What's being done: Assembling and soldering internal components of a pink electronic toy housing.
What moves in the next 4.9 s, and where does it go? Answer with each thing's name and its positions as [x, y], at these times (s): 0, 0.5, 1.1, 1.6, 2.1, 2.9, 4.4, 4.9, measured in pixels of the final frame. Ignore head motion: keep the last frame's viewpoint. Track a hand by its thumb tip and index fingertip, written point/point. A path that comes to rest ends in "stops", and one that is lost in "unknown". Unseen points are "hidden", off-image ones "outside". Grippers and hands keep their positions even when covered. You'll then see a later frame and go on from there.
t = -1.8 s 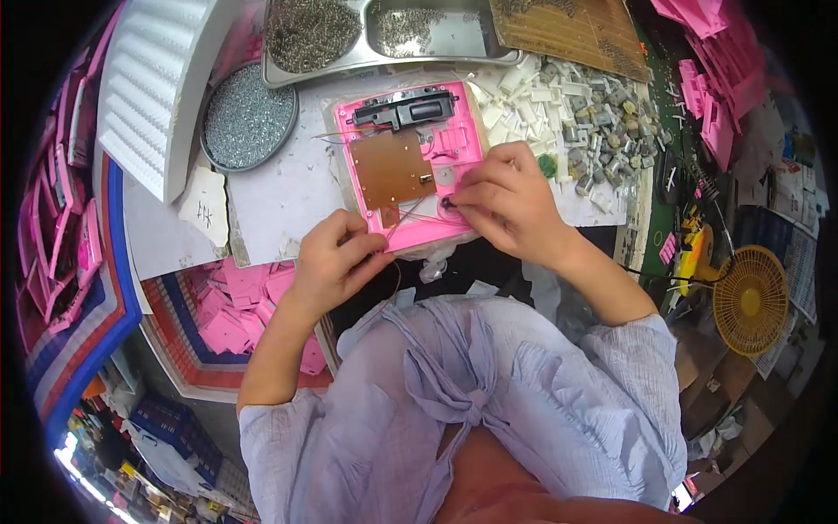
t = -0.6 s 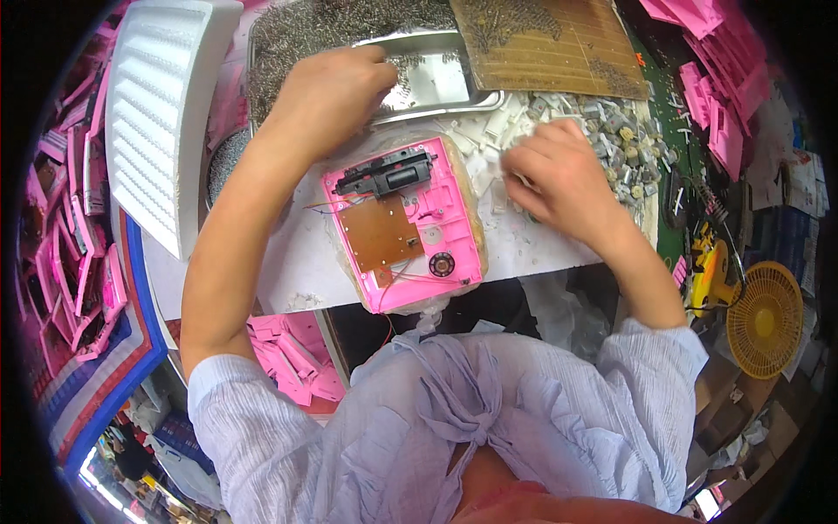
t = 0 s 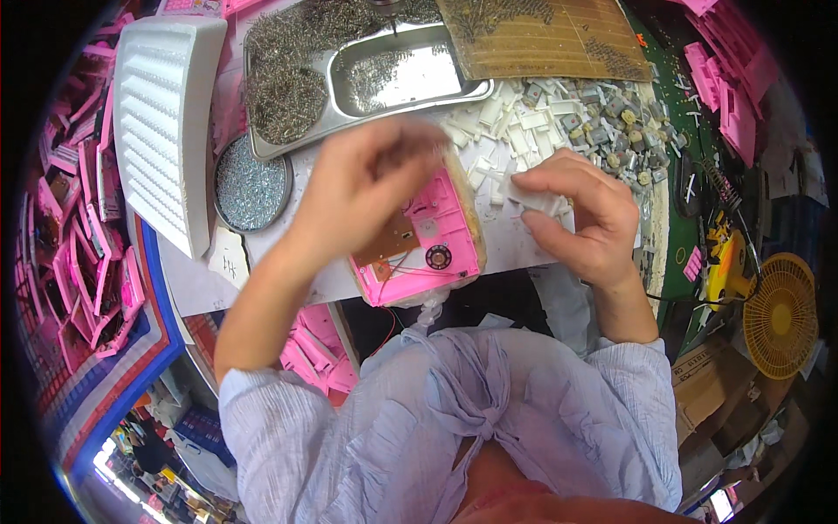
white plastic latch: [530, 196] [448, 288] [526, 253] [428, 230] [428, 229] hidden [441, 226] [441, 226]
small grey motor: hidden hidden hidden hidden hidden [508, 205] hidden [540, 194]
left hand: [428, 160]/[433, 145] [429, 285]/[444, 270] [448, 218]/[439, 210] [400, 226]/[392, 224] [400, 223]/[392, 225] [509, 217]/[498, 201] [579, 17]/[570, 12] [465, 218]/[476, 207]
right hand: [518, 218]/[521, 179] [470, 302]/[444, 284] [531, 272]/[524, 229] [469, 238]/[447, 219] [455, 234]/[441, 215] [519, 222]/[523, 191] [580, 228]/[583, 191] [552, 205]/[541, 173]

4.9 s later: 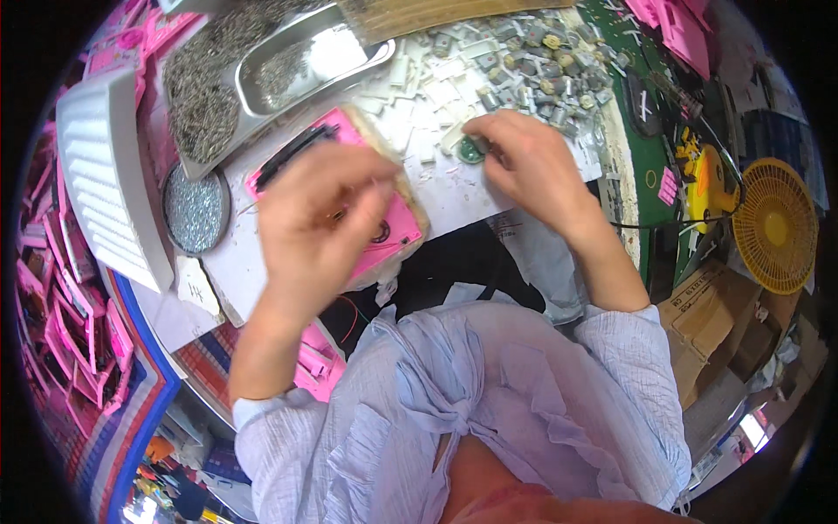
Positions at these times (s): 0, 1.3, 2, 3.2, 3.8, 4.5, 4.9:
small grey motor: [477, 143] [400, 245] [384, 244] [391, 133] [364, 159] hidden hidden
left hand: [382, 179]/[388, 164] [379, 255]/[369, 246] [374, 252]/[359, 246] [375, 219]/[370, 204] [325, 229]/[315, 223] [312, 237]/[295, 231] [298, 257]/[266, 242]
right hand: [493, 151]/[473, 121] [407, 256]/[382, 231] [405, 252]/[385, 249] [401, 152]/[392, 115] [380, 162]/[368, 144] [325, 199]/[308, 196] [340, 185]/[316, 183]

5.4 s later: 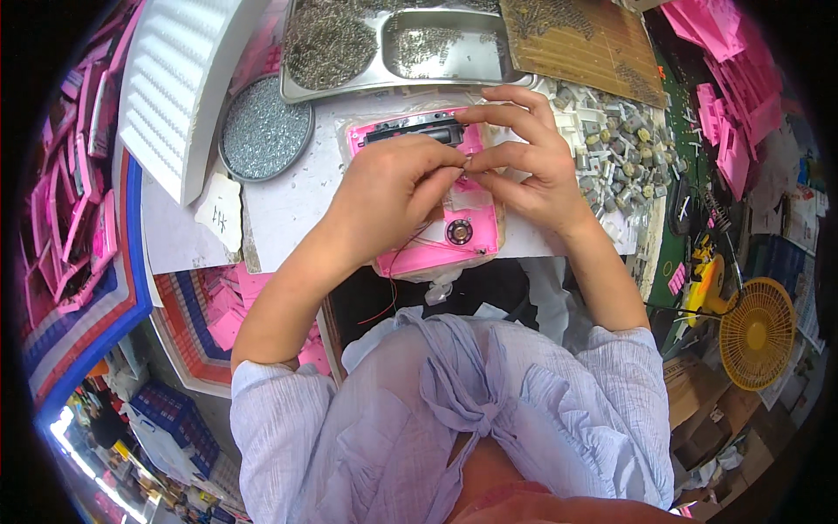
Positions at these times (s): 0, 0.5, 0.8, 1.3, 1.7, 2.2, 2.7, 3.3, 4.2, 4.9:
black soldering iron: [728, 231] [728, 231] [726, 241] [729, 291] [575, 226] [562, 226] [587, 226] [587, 219] [561, 211] [587, 208]
right hand: [476, 174]/[472, 161] [716, 244]/[713, 238] [727, 242]/[717, 258] [723, 308]/[727, 302] [549, 246]/[562, 225] [538, 245]/[549, 225] [559, 251]/[574, 230] [562, 243]/[576, 224] [539, 226]/[550, 206] [561, 230]/[575, 208]

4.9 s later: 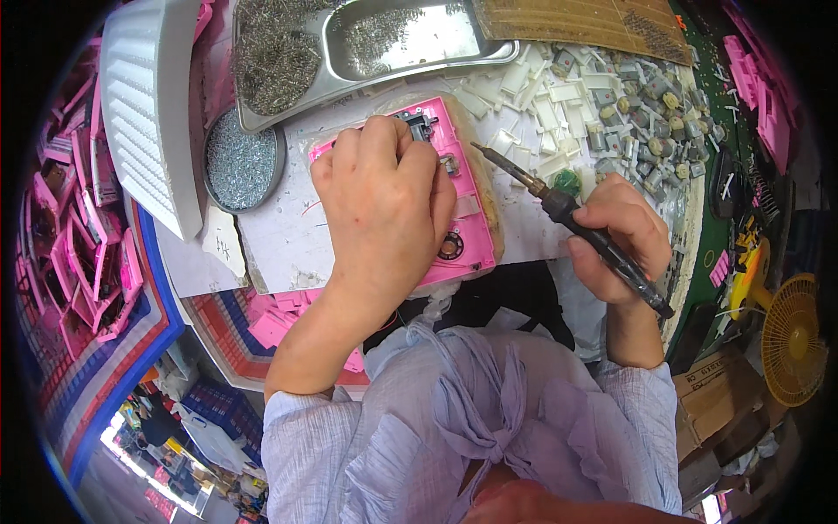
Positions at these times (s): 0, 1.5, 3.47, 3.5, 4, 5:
black soldering iron: [581, 227] [538, 155] [494, 231] [493, 230] [504, 230] [500, 215]
left hand: [437, 175]/[425, 171] [375, 170]/[370, 158] [392, 174]/[377, 177] [391, 173]/[378, 177] stops
right hand: [569, 235]/[582, 209] [519, 203]/[524, 148] [492, 239]/[474, 223] [493, 238]/[473, 224] [504, 237]/[483, 225] [499, 219]/[477, 204]

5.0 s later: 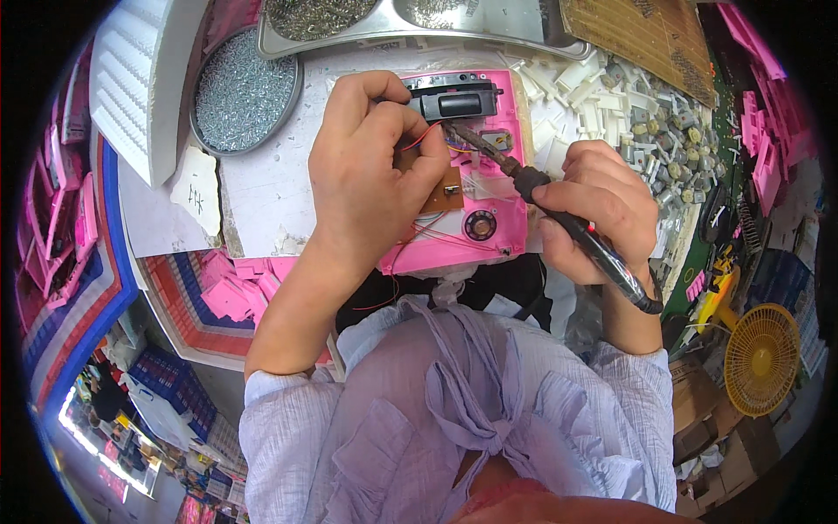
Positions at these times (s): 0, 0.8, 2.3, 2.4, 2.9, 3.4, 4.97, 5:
black soldering iron: [555, 204] [606, 261] [630, 216] [674, 255] [617, 282] [605, 273] [709, 285] [723, 283]
left hand: [430, 129]/[416, 129] [432, 128]/[416, 130] [470, 181]/[467, 169] [468, 185]/[467, 172] [455, 207]/[466, 194] [455, 210]/[468, 196] stops
right hand: [545, 208]/[541, 189] [567, 229]/[576, 212] [506, 182]/[528, 142] [550, 209]/[584, 169] [577, 267]/[578, 244] [568, 262]/[568, 239] [686, 276]/[690, 244] [713, 277]/[716, 250]

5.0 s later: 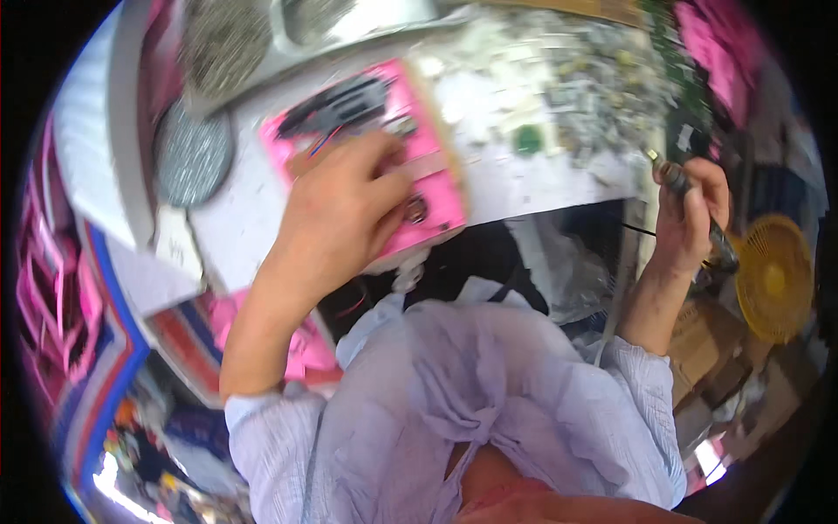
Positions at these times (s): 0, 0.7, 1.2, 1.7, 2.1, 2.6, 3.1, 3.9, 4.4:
black soldering iron: [687, 194] [752, 216] [737, 180] [737, 180] [737, 180] [737, 180] [737, 180] [737, 180] hidden
left hand: [397, 203]/[396, 190] [371, 210]/[378, 193] [371, 220]/[386, 187] [381, 154]/[376, 126] [370, 151]/[354, 147] [365, 151]/[354, 139] [388, 139]/[387, 127] [388, 128]/[390, 112] [384, 119]/[394, 107]
right hand: [685, 195]/[681, 165] [750, 199]/[748, 196] [573, 192]/[588, 177] [429, 148]/[442, 136] [417, 130]/[434, 116] [421, 121]/[443, 107] [425, 121]/[446, 116] [424, 130]/[437, 125] [675, 18]/[680, 21]

